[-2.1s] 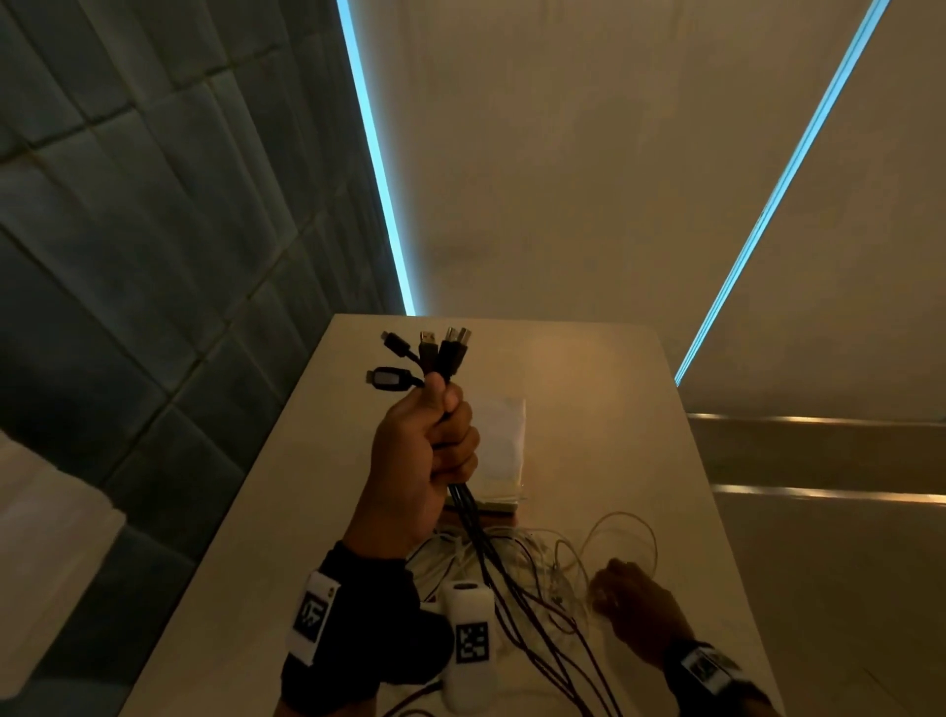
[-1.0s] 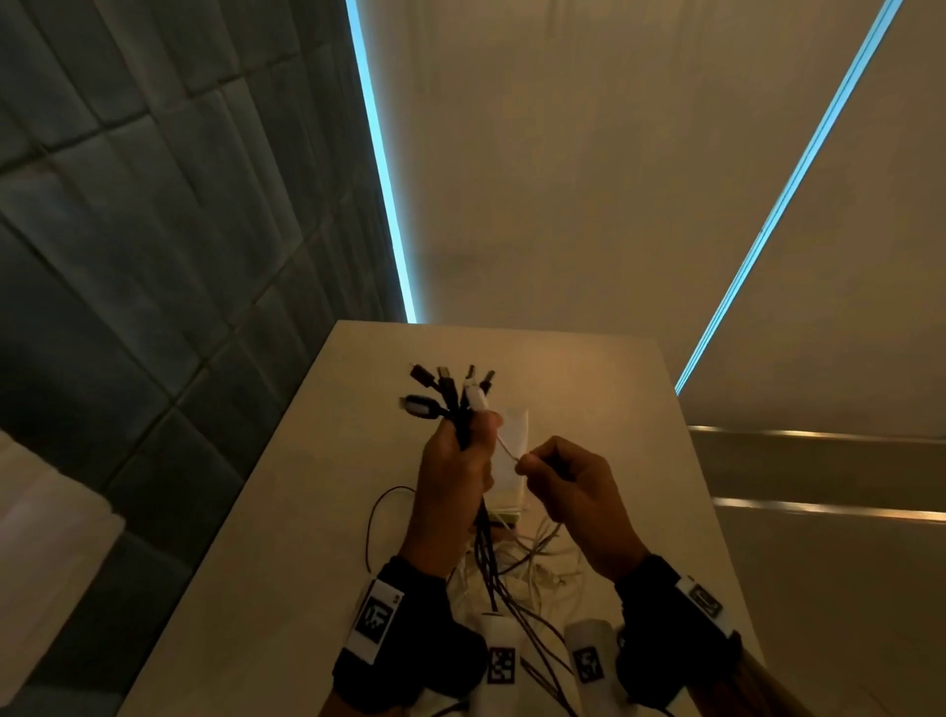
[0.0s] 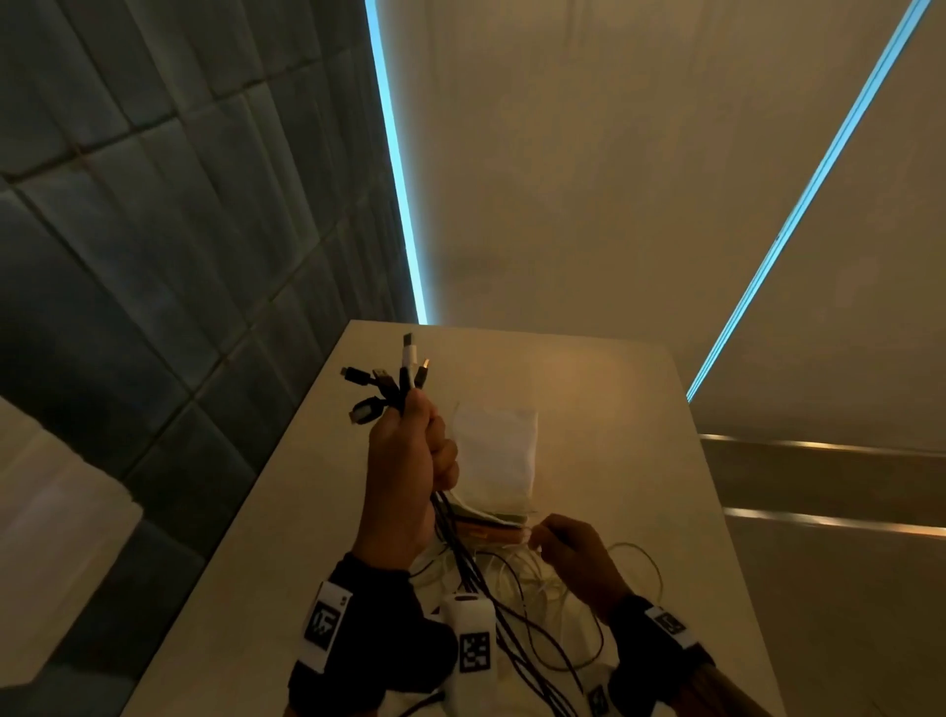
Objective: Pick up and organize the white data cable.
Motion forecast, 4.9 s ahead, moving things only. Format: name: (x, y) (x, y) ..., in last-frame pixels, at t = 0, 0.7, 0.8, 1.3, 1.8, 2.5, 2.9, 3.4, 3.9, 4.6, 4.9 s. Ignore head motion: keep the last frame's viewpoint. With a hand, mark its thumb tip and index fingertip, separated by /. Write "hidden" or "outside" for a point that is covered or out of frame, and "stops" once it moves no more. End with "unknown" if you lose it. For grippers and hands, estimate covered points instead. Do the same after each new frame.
bundle of black data cables: (446, 525) (454, 522) (445, 519) (428, 530) (437, 525) (430, 528) (421, 529) (433, 524) (437, 525) (419, 534) (441, 520)
white USB cable: (488, 516) (481, 499) (484, 501) (483, 515) (462, 464) (475, 515) (475, 525) (429, 471) (468, 504) (458, 437) (443, 466)
left hand: (415, 390)/(425, 424) (420, 395)/(434, 423) (411, 395)/(426, 421) (396, 398)/(415, 427) (424, 412)/(446, 439) (402, 399)/(415, 430) (390, 406)/(400, 433) (392, 403)/(417, 424) (398, 395)/(411, 425) (394, 417)/(410, 439) (401, 399)/(419, 428)
right hand: (536, 533)/(535, 554) (500, 511)/(495, 524) (516, 521)/(510, 535) (538, 537)/(534, 564) (484, 493)/(494, 519) (511, 541)/(515, 567) (531, 552)/(529, 571) (450, 490)/(455, 500) (497, 526)/(496, 554) (486, 454)/(482, 466) (458, 488)/(456, 498)

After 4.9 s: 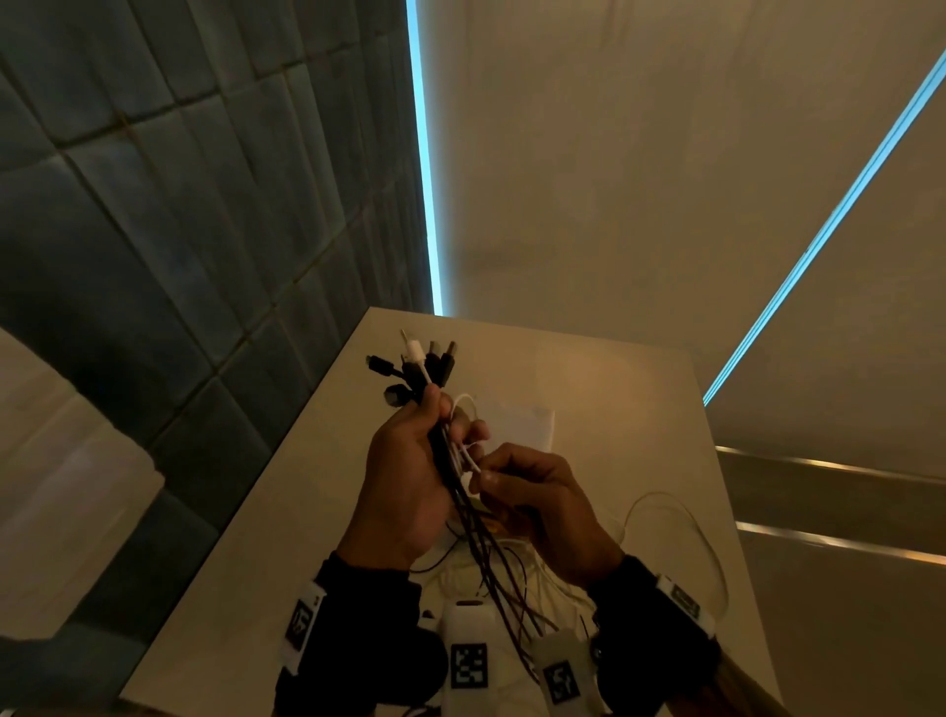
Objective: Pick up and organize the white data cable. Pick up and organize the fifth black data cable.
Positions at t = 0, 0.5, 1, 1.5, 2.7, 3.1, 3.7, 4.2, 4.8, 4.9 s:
bundle of black data cables: (464, 510) (444, 515) hidden hidden (584, 543) (529, 548) (454, 555) (398, 560) (428, 556) (433, 547)
white USB cable: (469, 457) (510, 499) hidden hidden (576, 399) (524, 395) (455, 390) (405, 386) (464, 427) (460, 415)
thin black data cable: hidden hidden (404, 504) (404, 504) (404, 504) (404, 504) (404, 504) (485, 568) (512, 579) (513, 568)
right hand: (481, 480)/(479, 490) (549, 516)/(564, 556) unknown

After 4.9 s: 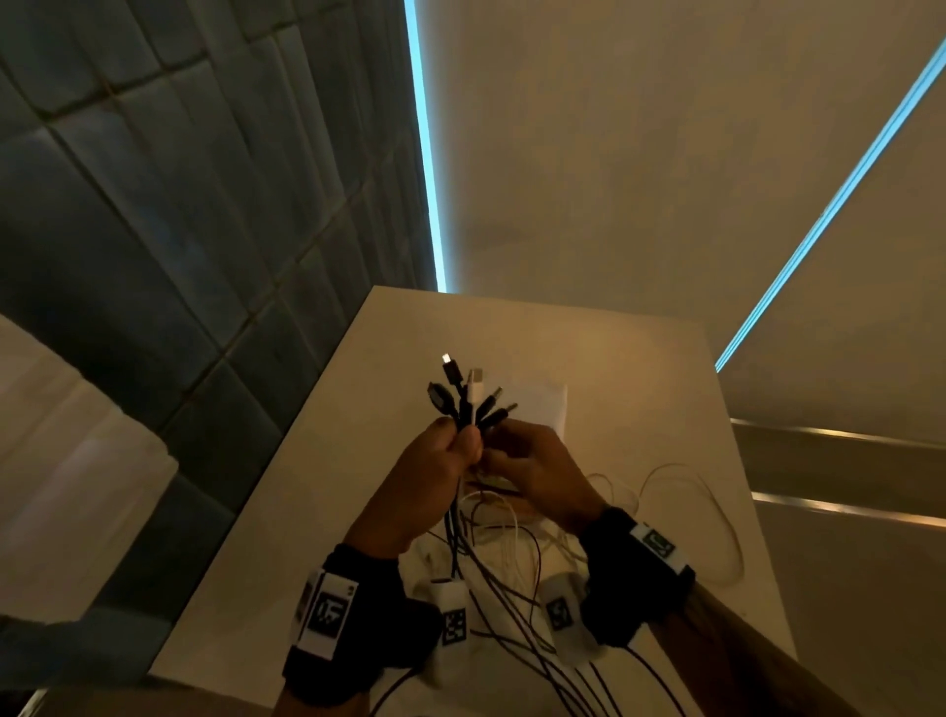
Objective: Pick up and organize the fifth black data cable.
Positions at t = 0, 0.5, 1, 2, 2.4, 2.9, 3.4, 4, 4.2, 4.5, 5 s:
bundle of black data cables: (452, 525) (458, 510) (474, 502) (454, 504) (446, 514) (488, 495) (468, 500) (455, 501) (469, 499) (464, 497) (442, 500)
white USB cable: (475, 392) (443, 383) (411, 362) (404, 370) (411, 367) (427, 359) (415, 353) (409, 373) (404, 371) (404, 364) (385, 369)
thin black data cable: (535, 544) (533, 540) (489, 454) (487, 489) (508, 459) (499, 466) (495, 481) (481, 457) (486, 456) (484, 472) (488, 484)
left hand: (474, 425)/(487, 441) (453, 410)/(469, 444) (442, 390)/(465, 406) (432, 394)/(441, 405) (435, 396)/(448, 410) (459, 381)/(472, 391) (450, 378)/(456, 393) (437, 396)/(456, 400) (436, 389)/(456, 399) (437, 383)/(449, 396) (416, 388)/(424, 406)
right hand: (473, 456)/(469, 451) (492, 435)/(489, 446) (499, 453)/(495, 458) (507, 505)/(512, 534) (542, 468)/(539, 486) (508, 473)/(510, 491) (515, 502)/(518, 524) (493, 427)/(492, 442) (487, 464)/(488, 481) (502, 486)/(503, 510) (525, 505)/(524, 521)

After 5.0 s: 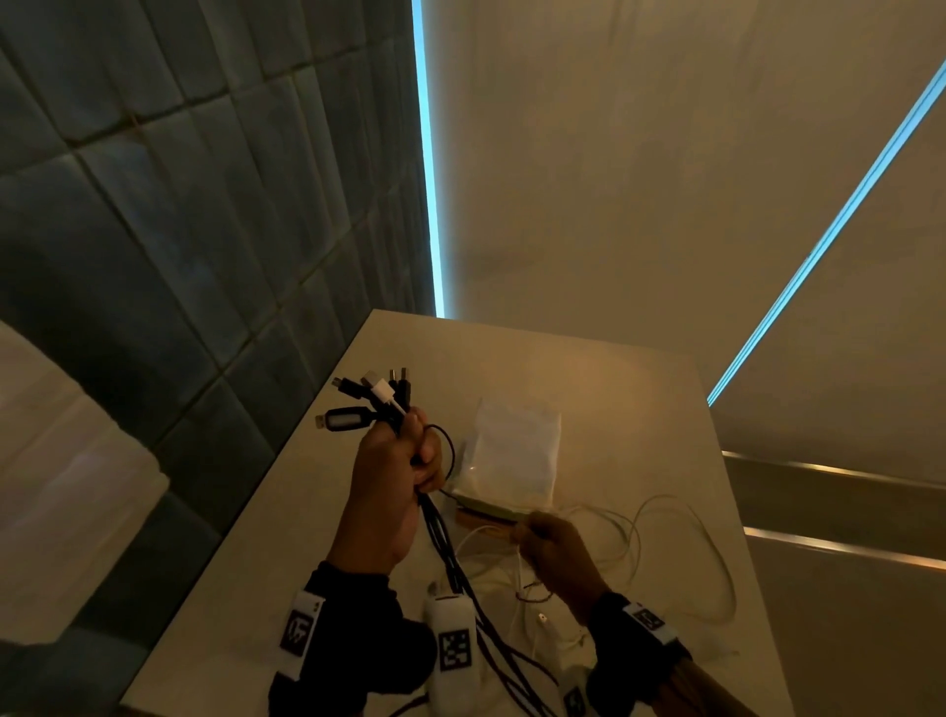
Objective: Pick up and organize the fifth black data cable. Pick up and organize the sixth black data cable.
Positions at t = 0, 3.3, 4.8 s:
bundle of black data cables: (435, 525) (472, 516) (476, 528)
white USB cable: (383, 392) (441, 370) (452, 395)
thin black data cable: (480, 510) (510, 548) (514, 582)
long thin white cable: (640, 510) (640, 510) (491, 459)
left hand: (413, 412)/(420, 430) (466, 390)/(484, 400) (473, 409)/(492, 443)
right hand: (517, 532)/(516, 550) (602, 623)/(599, 628) (493, 462)/(501, 475)

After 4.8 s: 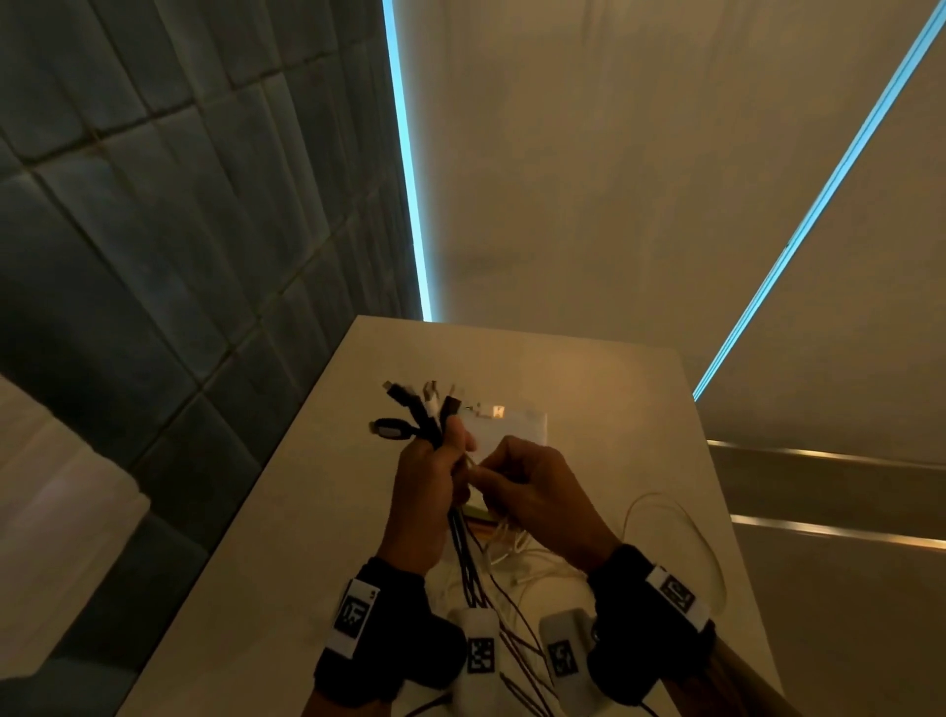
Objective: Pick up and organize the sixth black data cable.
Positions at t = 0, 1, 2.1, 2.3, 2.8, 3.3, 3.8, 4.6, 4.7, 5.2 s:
bundle of black data cables: (460, 535) (423, 519) (425, 523) (422, 527) (436, 521) (439, 523) (435, 515) (444, 509) (449, 516) (436, 522)
white USB cable: (432, 402) (350, 383) (343, 385) (342, 385) (366, 399) (355, 389) (349, 387) (354, 396) (355, 402) (357, 388)
thin black data cable: (500, 588) (492, 579) (481, 578) (480, 579) (486, 580) (498, 583) (492, 572) (491, 569) (503, 576) (493, 580)
long thin white cable: (473, 466) (485, 522) (482, 509) (482, 518) (450, 467) (471, 503) (492, 493) (472, 486) (476, 494) (485, 505)
left hand: (453, 416)/(473, 449) (392, 399)/(408, 420) (384, 393)/(399, 422) (379, 395)/(400, 421) (405, 411)/(427, 428) (395, 394)/(411, 422) (392, 394)/(408, 423) (398, 401)/(413, 423) (400, 405)/(418, 425) (396, 397)/(412, 422)
right hand: (475, 468)/(484, 480) (530, 545)/(535, 575) (518, 531)/(521, 559) (522, 544)/(521, 569) (467, 486)/(475, 508) (490, 520)/(497, 551) (527, 506)/(524, 527) (496, 507)/(492, 530) (497, 509)/(495, 538) (524, 522)/(521, 543)

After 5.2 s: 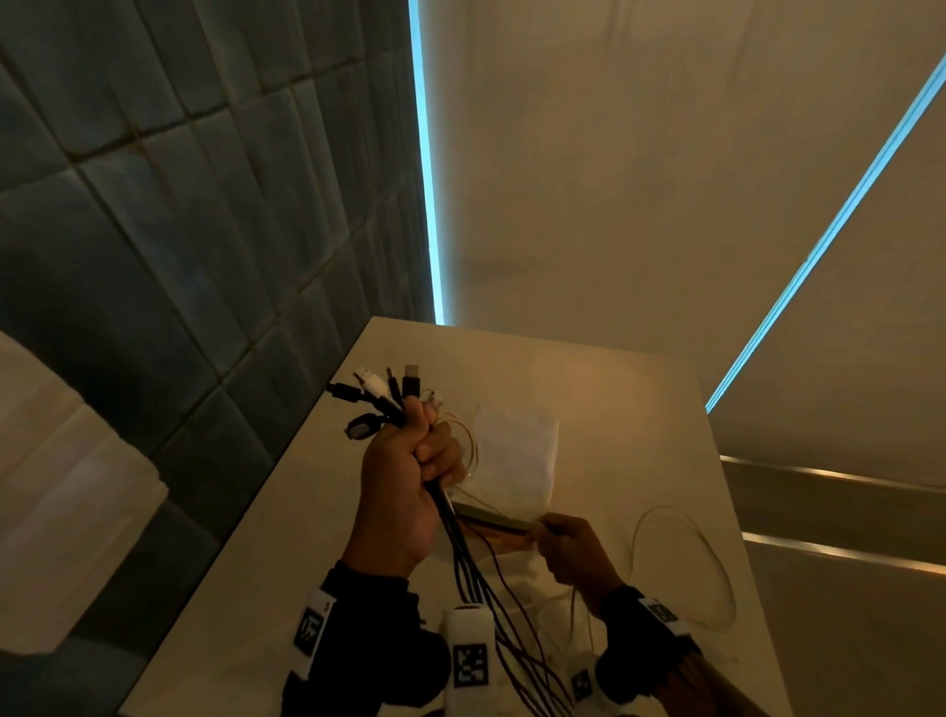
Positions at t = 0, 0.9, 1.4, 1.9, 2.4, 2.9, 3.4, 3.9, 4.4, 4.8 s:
white USB cable: (377, 386) (385, 379) (381, 383) (390, 382) (369, 385) (393, 400) (372, 382) (357, 378) (410, 394) (392, 382)
thin black data cable: (504, 581) (515, 586) (493, 589) (516, 575) (504, 583) (478, 574) (507, 581) (491, 580) (498, 576) (513, 575)
long thin white cable: (495, 509) (499, 503) (498, 513) (469, 471) (487, 506) (497, 441) (477, 487) (487, 515) (483, 438) (485, 479)
left hand: (414, 397)/(429, 421) (425, 388)/(440, 417) (420, 396)/(434, 421) (429, 395)/(451, 415) (411, 392)/(428, 417) (430, 415)/(448, 433) (416, 390)/(431, 415) (401, 389)/(418, 414) (448, 408)/(474, 419) (433, 392)/(448, 419)
right hand: (533, 527)/(530, 548) (528, 516)/(530, 549) (538, 518)/(536, 540) (488, 492)/(489, 497) (516, 531)/(513, 555) (530, 460)/(522, 470) (500, 503)/(491, 514) (524, 544)/(523, 569) (500, 453)/(499, 466) (502, 494)/(495, 511)

